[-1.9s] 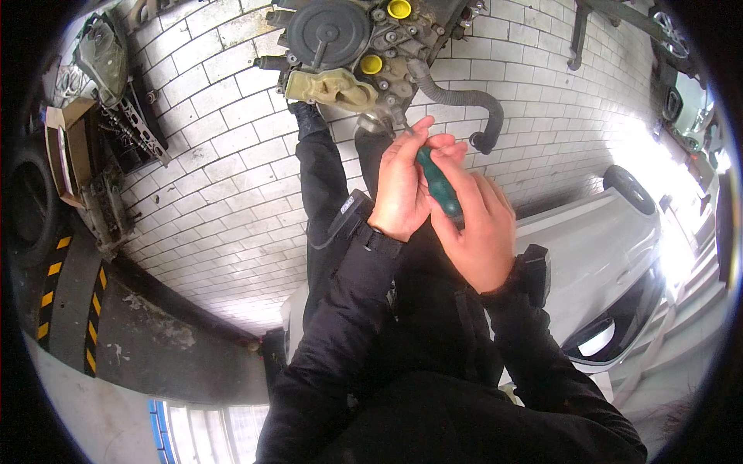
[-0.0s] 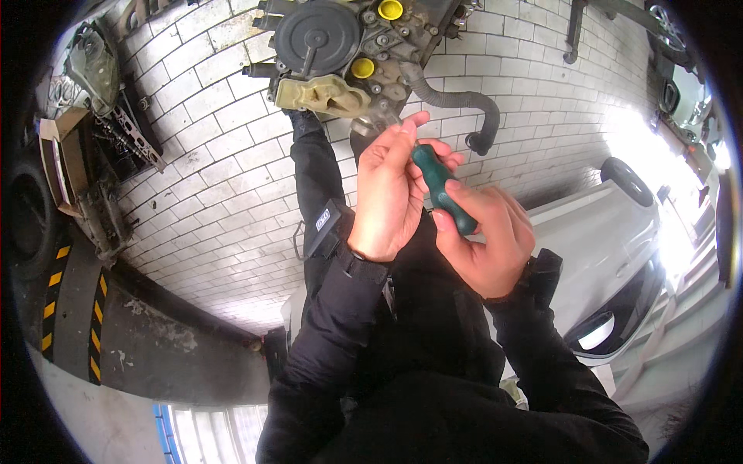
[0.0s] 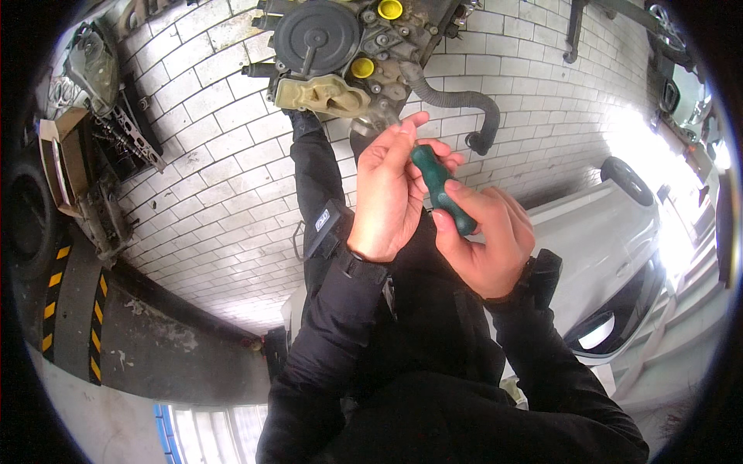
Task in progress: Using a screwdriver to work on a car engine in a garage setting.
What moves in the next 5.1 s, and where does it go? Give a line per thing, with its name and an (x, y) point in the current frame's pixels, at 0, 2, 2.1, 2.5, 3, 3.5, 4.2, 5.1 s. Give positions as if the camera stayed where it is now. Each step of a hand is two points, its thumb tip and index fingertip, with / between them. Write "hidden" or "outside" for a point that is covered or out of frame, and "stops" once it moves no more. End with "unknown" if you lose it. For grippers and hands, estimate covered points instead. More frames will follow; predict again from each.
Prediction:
green-handled screwdriver: (431, 169) (441, 167) (441, 167) (439, 165) (428, 174) (426, 168) (420, 167) (413, 168)
left hand: (404, 124)/(427, 119) (428, 120)/(441, 150) (428, 122)/(440, 152) (424, 119)/(438, 144) (422, 126)/(431, 151) (412, 125)/(434, 157) (410, 115)/(426, 147) (400, 117)/(416, 146)
right hand: (438, 211)/(451, 186) (441, 185)/(474, 138) (444, 186)/(477, 139) (444, 197)/(458, 163) (430, 192)/(431, 165) (437, 205)/(438, 171) (420, 190)/(428, 160) (416, 197)/(436, 154)

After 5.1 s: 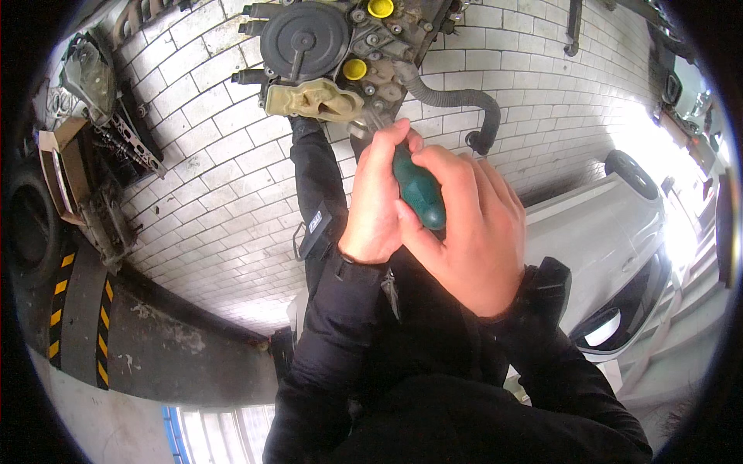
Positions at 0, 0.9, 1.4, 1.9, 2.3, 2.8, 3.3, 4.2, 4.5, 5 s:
green-handled screwdriver: (409, 173) (409, 169) (401, 173) (410, 172) (432, 137) (426, 135) (426, 129) (420, 123) (419, 120) (422, 117)
left hand: (395, 120)/(412, 149) (396, 120)/(408, 148) (390, 120)/(406, 146) (400, 118)/(415, 151) (419, 88)/(431, 114) (414, 88)/(429, 113) (411, 88)/(428, 110) (404, 81)/(426, 106) (394, 83)/(418, 103) (399, 85)/(419, 106)
right hand: (412, 204)/(432, 160) (416, 216)/(427, 183) (409, 219)/(420, 169) (424, 214)/(426, 183) (443, 177)/(450, 151) (439, 173)/(447, 143) (435, 157)/(450, 114) (430, 160)/(452, 95) (442, 150)/(453, 95) (448, 154)/(457, 97)

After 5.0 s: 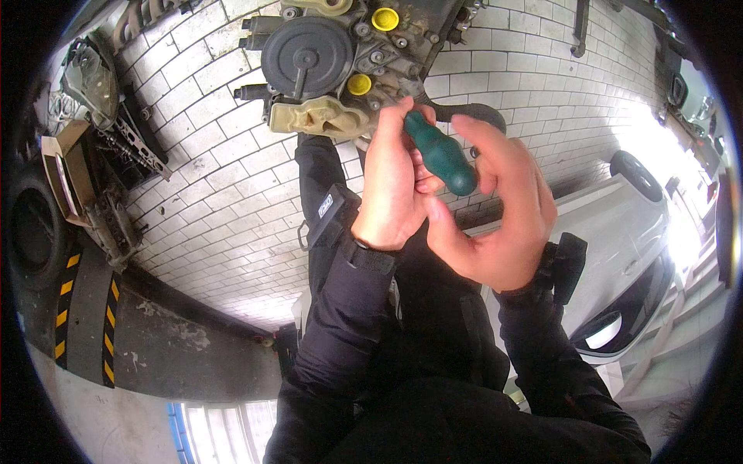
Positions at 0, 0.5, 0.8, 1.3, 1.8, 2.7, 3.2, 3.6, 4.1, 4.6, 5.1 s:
green-handled screwdriver: (427, 138) (428, 137) (452, 152) (446, 136) (446, 137) (447, 139) (446, 142) (357, 186) (320, 154) (335, 141) (307, 144)
left hand: (404, 101)/(425, 122) (402, 96)/(425, 118) (421, 99)/(448, 129) (415, 87)/(442, 115) (418, 84)/(442, 116) (417, 85)/(445, 115) (423, 86)/(449, 119) (331, 122)/(364, 155) (299, 102)/(334, 131) (307, 99)/(343, 121) (294, 97)/(338, 109)
right hand: (453, 179)/(463, 126) (453, 182)/(464, 133) (462, 203)/(491, 180) (456, 179)/(485, 152) (458, 176)/(497, 117) (452, 191)/(508, 114) (461, 195)/(507, 112) (390, 240)/(380, 205) (341, 200)/(325, 162) (362, 187)/(364, 135) (304, 189)/(270, 111)

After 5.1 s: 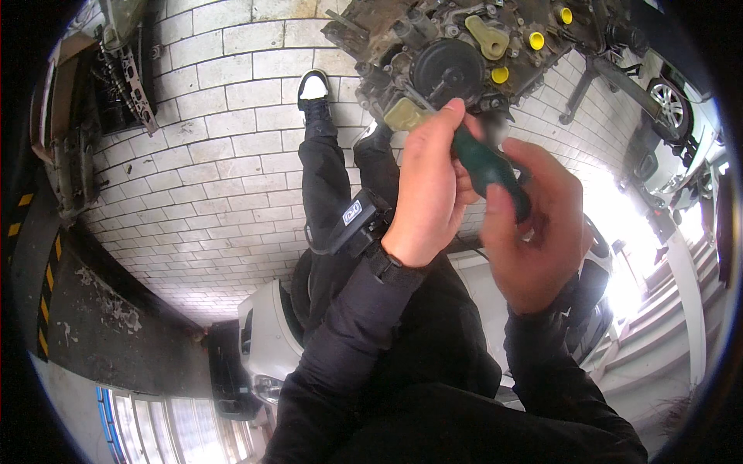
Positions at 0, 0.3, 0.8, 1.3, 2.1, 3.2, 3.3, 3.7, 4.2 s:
green-handled screwdriver: (470, 151) (473, 150) (481, 147) (446, 177) (417, 167) (420, 159) stops
left hand: (446, 103)/(472, 130) (451, 101)/(476, 132) (450, 99)/(474, 131) (418, 124)/(444, 156) (400, 121)/(422, 147) (399, 118)/(431, 135) (399, 117)/(425, 140) (400, 115)/(424, 142) (392, 115)/(419, 137)
right hand: (483, 188)/(514, 125) (490, 198)/(521, 140) (495, 193)/(523, 132) (473, 219)/(495, 191) (426, 208)/(438, 182) (439, 198)/(447, 141) (444, 203)/(455, 138) (444, 204)/(443, 143) (443, 206)/(443, 144)

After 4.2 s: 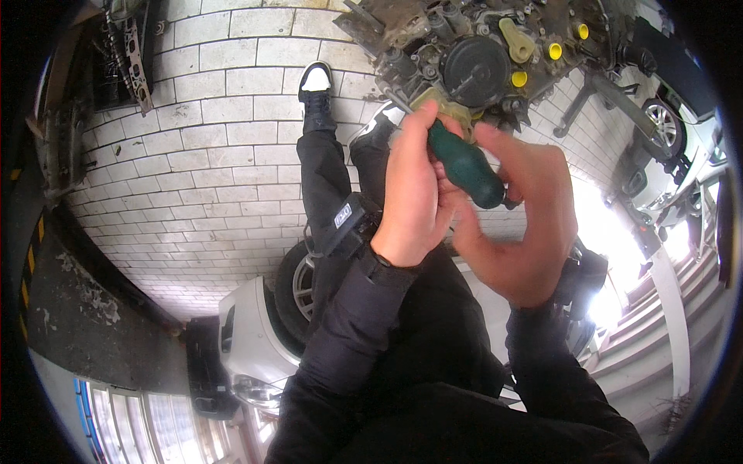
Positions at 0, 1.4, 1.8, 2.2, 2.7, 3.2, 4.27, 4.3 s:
green-handled screwdriver: (448, 148) (478, 188) (474, 187) (476, 183) (478, 182) (511, 203) (616, 166) (617, 167)
left hand: (418, 102)/(444, 127) (458, 139)/(476, 167) (453, 140)/(471, 164) (451, 140)/(470, 165) (455, 141)/(472, 166) (475, 144)/(497, 184) (606, 142)/(611, 163) (607, 143)/(613, 163)
right hand: (472, 196)/(488, 129) (487, 227)/(518, 181) (484, 231)/(517, 175) (491, 227)/(526, 168) (490, 225)/(519, 168) (521, 266)/(568, 219) (627, 195)/(638, 182) (627, 196)/(638, 182)

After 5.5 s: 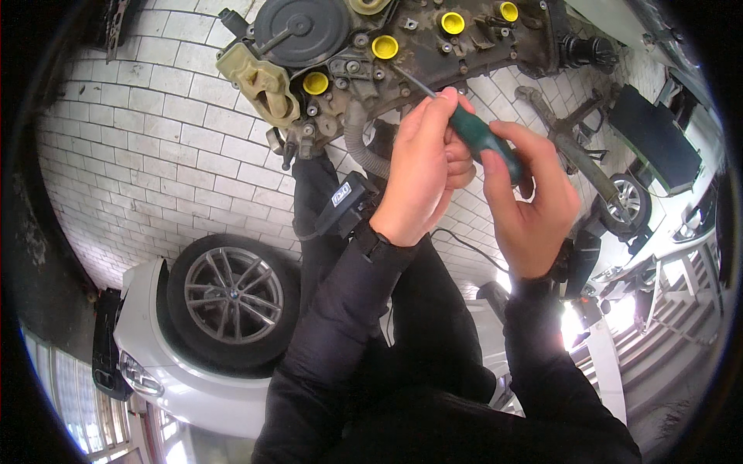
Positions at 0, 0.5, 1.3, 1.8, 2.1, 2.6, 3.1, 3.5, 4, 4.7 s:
green-handled screwdriver: (468, 128) (466, 120) (459, 111) (460, 110) (462, 115) (487, 151) (471, 147) (468, 145) stops
left hand: (446, 92)/(468, 113) (441, 87)/(463, 108) (437, 68)/(462, 98) (433, 70)/(457, 99) (436, 71)/(459, 100) (466, 112)/(486, 137) (447, 113)/(466, 139) (445, 108)/(466, 131) stops
right hand: (487, 155)/(501, 130) (496, 154)/(507, 121) (489, 161)/(506, 74) (486, 154)/(498, 71) (489, 146)/(507, 61) (513, 176)/(514, 143) (500, 174)/(504, 141) (490, 186)/(502, 124) (486, 202)/(502, 121) (491, 189)/(493, 116)

